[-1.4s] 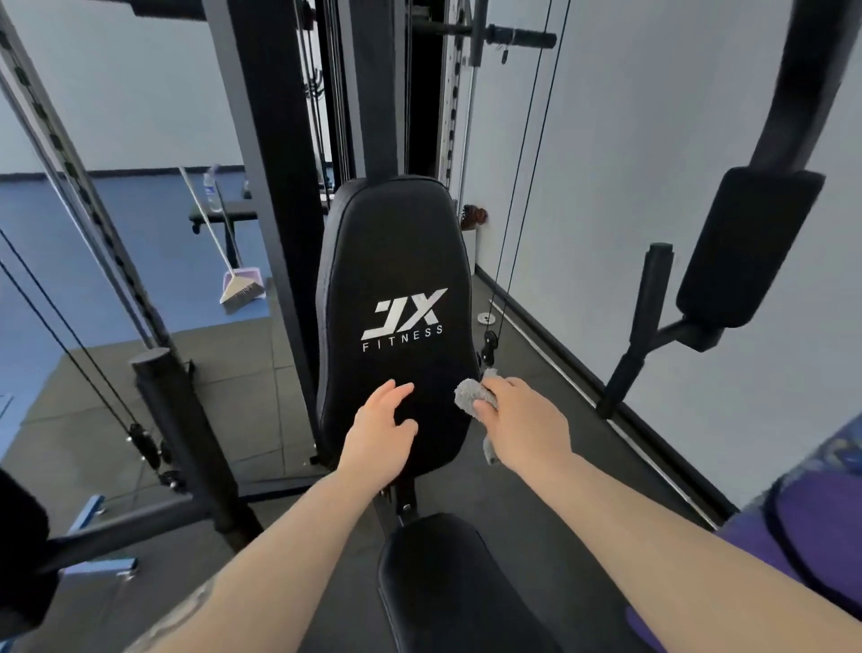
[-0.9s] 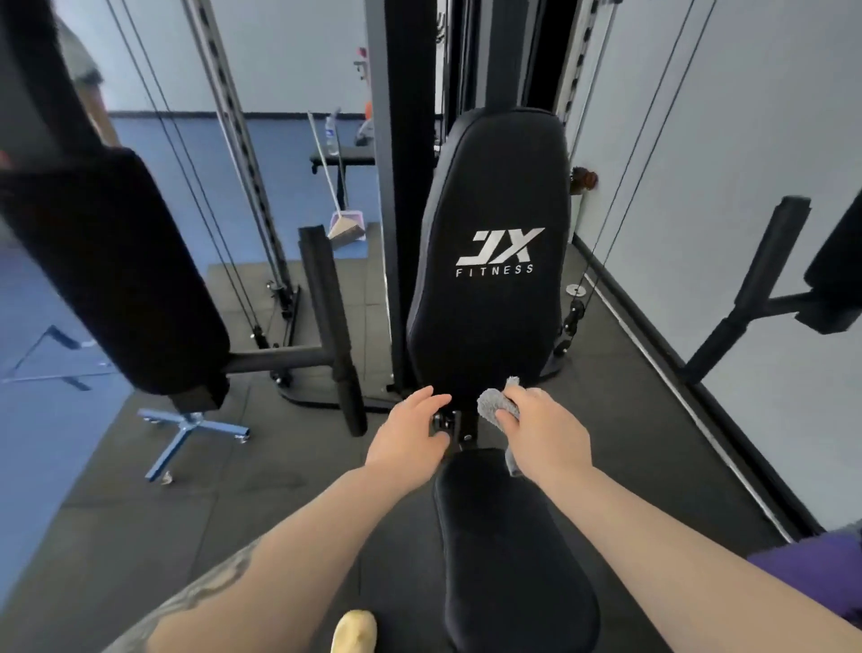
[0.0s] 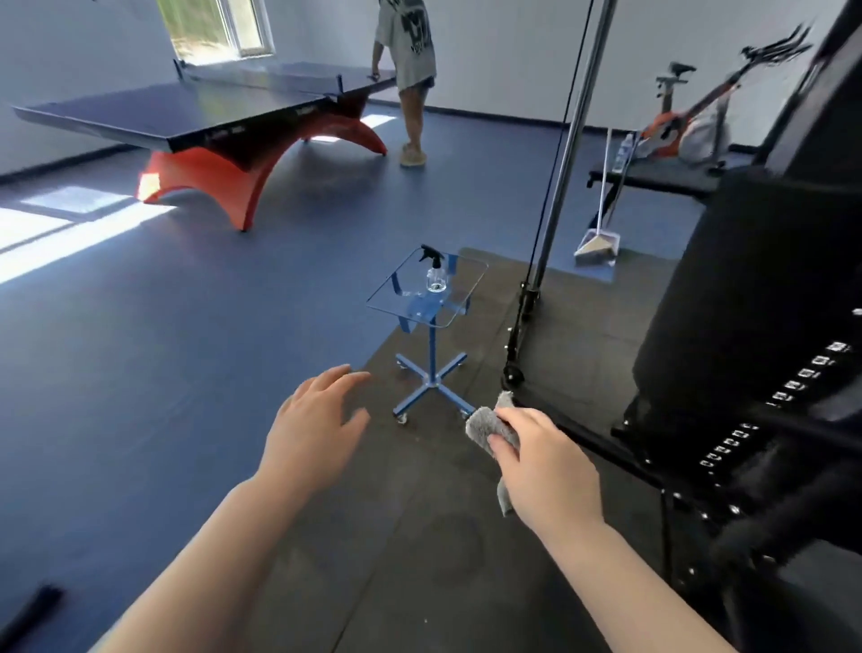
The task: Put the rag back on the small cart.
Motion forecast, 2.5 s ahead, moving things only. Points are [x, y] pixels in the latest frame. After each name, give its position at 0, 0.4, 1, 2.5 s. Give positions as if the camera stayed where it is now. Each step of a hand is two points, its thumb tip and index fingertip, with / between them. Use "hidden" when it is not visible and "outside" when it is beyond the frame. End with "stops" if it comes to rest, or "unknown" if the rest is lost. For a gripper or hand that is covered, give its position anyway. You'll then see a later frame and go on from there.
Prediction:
gray rag: [493, 434] [465, 379] [464, 297] [430, 267]
left hand: [361, 405]/[368, 368] [332, 363]/[343, 337] [374, 269]/[385, 254] [409, 233]/[422, 235]
right hand: [496, 427]/[493, 400] [468, 373]/[472, 357] [464, 291]/[470, 283] [431, 265]/[443, 264]

